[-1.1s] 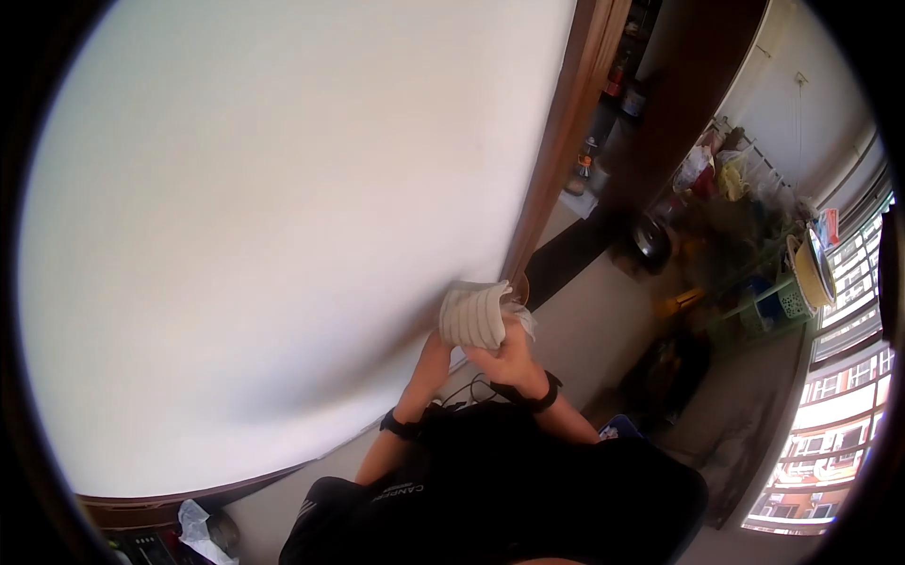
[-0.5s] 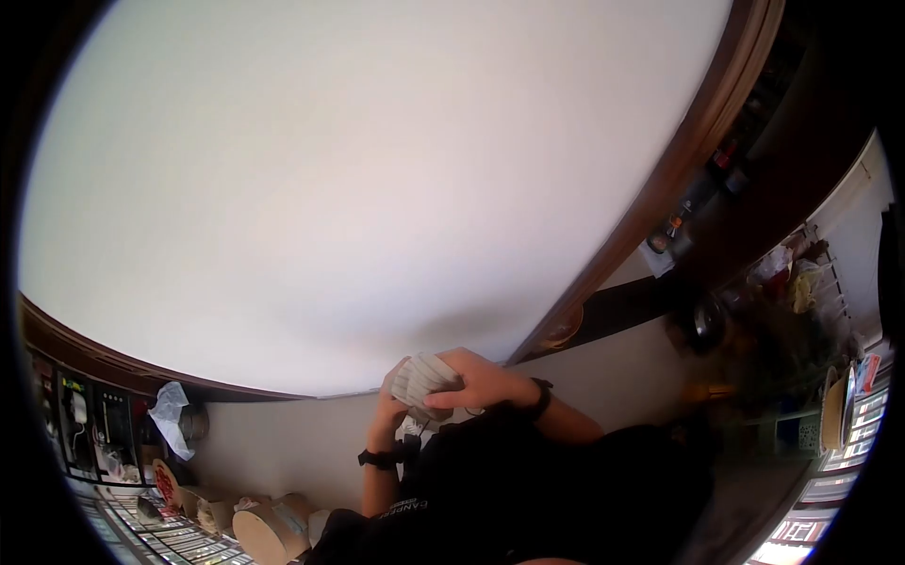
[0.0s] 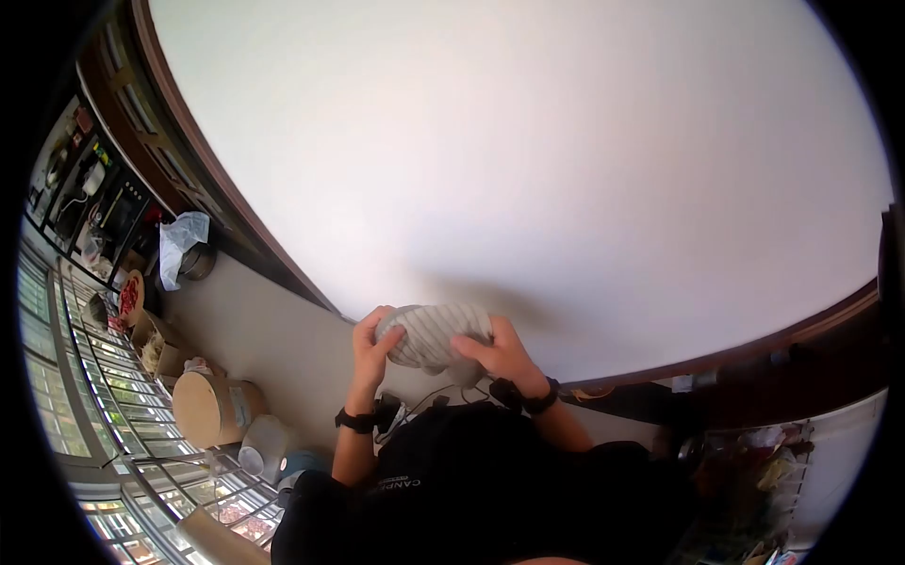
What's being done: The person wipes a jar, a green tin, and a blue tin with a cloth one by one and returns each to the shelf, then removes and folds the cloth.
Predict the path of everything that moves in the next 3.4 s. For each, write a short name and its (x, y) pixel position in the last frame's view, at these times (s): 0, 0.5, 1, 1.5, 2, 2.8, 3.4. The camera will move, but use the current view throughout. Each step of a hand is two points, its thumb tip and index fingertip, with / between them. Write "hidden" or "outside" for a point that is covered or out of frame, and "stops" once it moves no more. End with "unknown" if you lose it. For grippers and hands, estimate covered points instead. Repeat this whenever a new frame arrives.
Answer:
gray striped cloth: (436, 336) (273, 337) (231, 321) (196, 273) (144, 272) (140, 207) (110, 232)
left hand: (402, 328)/(402, 323) (258, 352)/(255, 337) (222, 333)/(223, 313) (191, 290)/(189, 286) (137, 288)/(136, 294) (129, 218)/(128, 217) (101, 238)/(101, 239)
right hand: (455, 341)/(448, 326) (293, 340)/(289, 331) (248, 315)/(244, 309) (202, 256)/(205, 251) (148, 256)/(149, 252) (153, 194)/(151, 193) (120, 222)/(120, 220)

